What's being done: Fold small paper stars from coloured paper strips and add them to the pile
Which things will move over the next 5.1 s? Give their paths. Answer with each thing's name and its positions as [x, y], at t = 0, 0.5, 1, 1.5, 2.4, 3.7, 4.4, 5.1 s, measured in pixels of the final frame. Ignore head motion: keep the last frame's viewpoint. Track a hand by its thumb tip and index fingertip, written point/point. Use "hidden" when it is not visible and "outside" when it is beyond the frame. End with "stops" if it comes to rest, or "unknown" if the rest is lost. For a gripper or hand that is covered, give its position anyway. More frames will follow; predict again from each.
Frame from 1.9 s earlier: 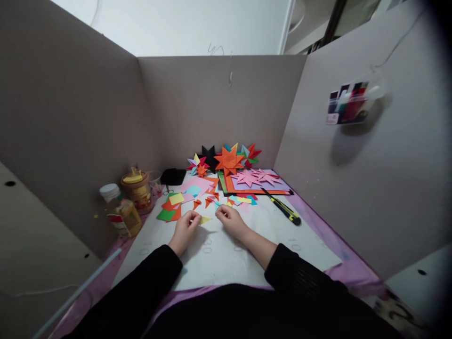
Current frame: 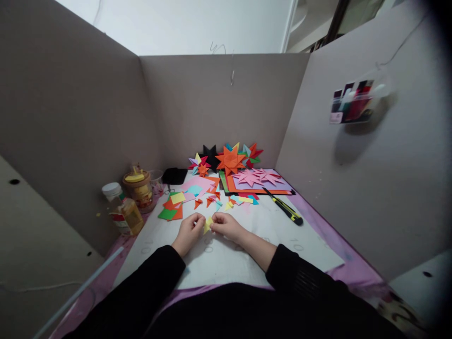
left hand: [204, 218]/[204, 224] [207, 221]/[207, 216] [204, 217]/[207, 215] [207, 223]/[208, 216] [208, 225]/[209, 218] [207, 221]/[207, 226] [203, 215]/[205, 217] [207, 221]/[207, 219]
right hand: [210, 226]/[214, 226] [212, 224]/[215, 226] [212, 226]/[214, 228] [211, 224]/[212, 227] [216, 215]/[218, 218] [215, 216]/[220, 220] [217, 217]/[211, 217] [217, 219]/[211, 219]

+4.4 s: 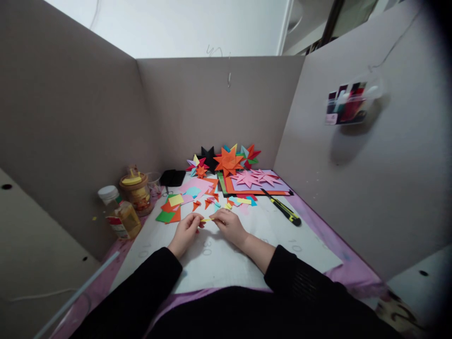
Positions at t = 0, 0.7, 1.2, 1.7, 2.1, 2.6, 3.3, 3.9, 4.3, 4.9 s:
yellow folded paper piece: [207, 220] [207, 220] [207, 223] [209, 220] [208, 221] [207, 223] [213, 215] [236, 192] [207, 221] [208, 227]
orange folded paper piece: [196, 204] [196, 204] [196, 204] [196, 204] [196, 204] [196, 204] [196, 204] [197, 201] [206, 203] [209, 218]
left hand: [201, 217]/[203, 219] [205, 223]/[205, 221] [204, 223]/[203, 216] [203, 222]/[203, 222] [207, 224]/[205, 223] [204, 226]/[204, 228] [200, 223]/[201, 225] [196, 204]/[196, 205] [204, 208]/[203, 208] [211, 213]/[206, 207]
right hand: [215, 219]/[209, 219] [215, 221]/[209, 221] [215, 222]/[209, 222] [212, 223]/[213, 227] [213, 222]/[214, 225] [216, 223]/[212, 226] [218, 214]/[218, 216] [242, 192]/[242, 194] [210, 222]/[209, 221] [213, 224]/[213, 227]

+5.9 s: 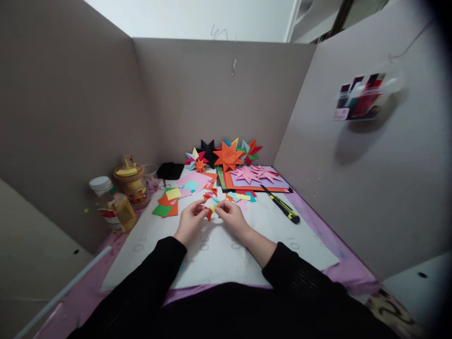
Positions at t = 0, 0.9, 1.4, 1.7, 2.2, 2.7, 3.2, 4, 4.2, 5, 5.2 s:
left hand: [209, 210]/[207, 201] [211, 212]/[208, 208] [210, 211]/[207, 207] [209, 210]/[208, 206] [211, 211]/[208, 207] [212, 213]/[207, 210] [211, 212]/[205, 209] [211, 211]/[207, 211] [210, 211]/[207, 210] [207, 211]/[209, 207] [206, 212]/[212, 209]

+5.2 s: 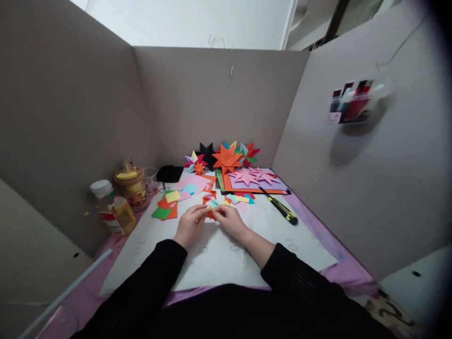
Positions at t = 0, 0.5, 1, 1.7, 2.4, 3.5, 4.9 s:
left hand: [205, 214]/[211, 211] [208, 215]/[210, 213] [207, 214]/[209, 215] [206, 214]/[204, 214] [209, 213]/[200, 208] [209, 215]/[201, 210] [210, 216]/[207, 211]

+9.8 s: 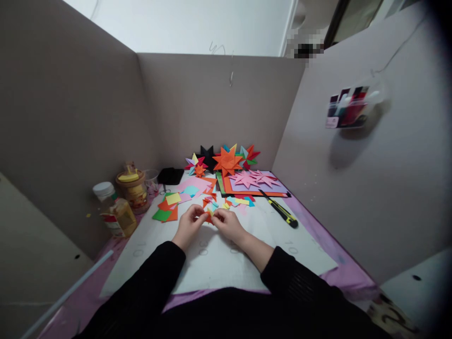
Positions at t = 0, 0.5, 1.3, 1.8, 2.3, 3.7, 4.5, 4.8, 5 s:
yellow folded paper piece: [210, 214] [210, 213] [209, 214] [209, 216] [209, 217] [212, 213] [214, 213] [236, 194] [238, 194]
orange folded paper piece: [209, 218] [209, 218] [209, 219] [209, 220] [209, 221] [211, 219] [209, 217] [233, 195] [235, 195]
left hand: [208, 214]/[204, 214] [209, 216]/[208, 214] [207, 214]/[208, 216] [206, 214]/[207, 219] [205, 213]/[203, 223] [212, 217]/[209, 223] [204, 212]/[204, 217] [199, 211]/[200, 215] [206, 211]/[205, 211]
right hand: [213, 218]/[213, 222] [214, 217]/[212, 220] [214, 217]/[211, 219] [213, 219]/[211, 220] [213, 217]/[214, 221] [214, 213]/[216, 218] [213, 217]/[217, 219] [239, 197]/[239, 202] [242, 196]/[241, 199]

